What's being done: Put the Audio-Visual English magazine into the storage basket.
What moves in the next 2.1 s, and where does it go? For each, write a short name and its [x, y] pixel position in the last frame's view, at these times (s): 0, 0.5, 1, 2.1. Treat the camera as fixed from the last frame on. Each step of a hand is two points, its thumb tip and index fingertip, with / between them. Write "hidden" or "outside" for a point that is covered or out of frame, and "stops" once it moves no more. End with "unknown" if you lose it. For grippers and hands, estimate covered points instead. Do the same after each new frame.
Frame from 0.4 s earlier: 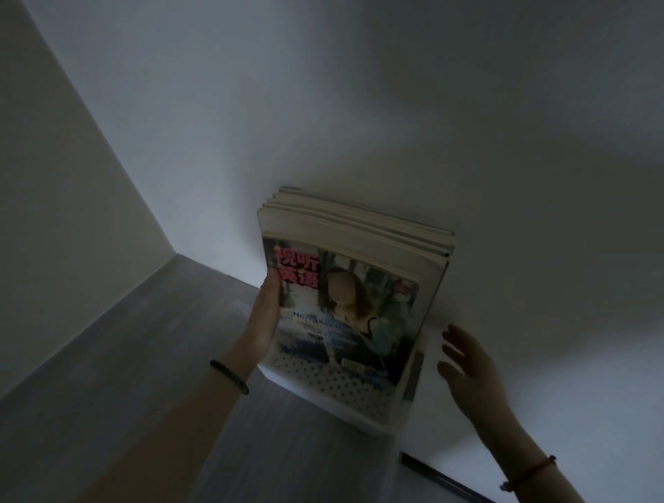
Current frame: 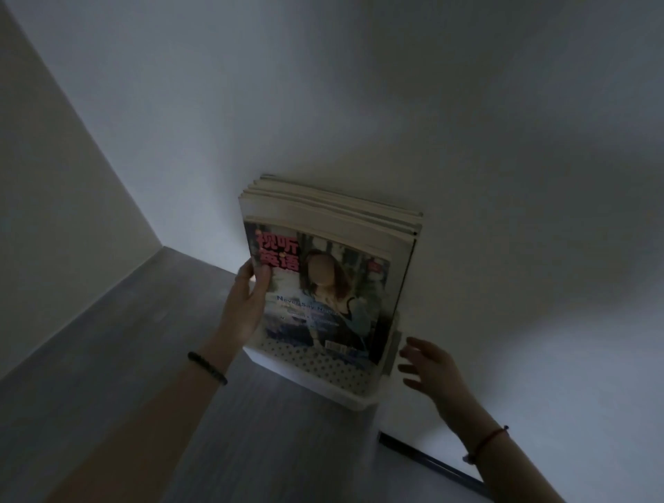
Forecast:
Audio-Visual English magazine: [316, 294] [318, 293] [318, 293] [331, 300]
left hand: [262, 263]/[271, 267] [256, 336]/[237, 318] [261, 334]/[249, 317] [279, 294]/[280, 257]
right hand: [405, 346]/[403, 338] [388, 339]/[389, 341] [397, 342]/[396, 342] [398, 309]/[410, 280]

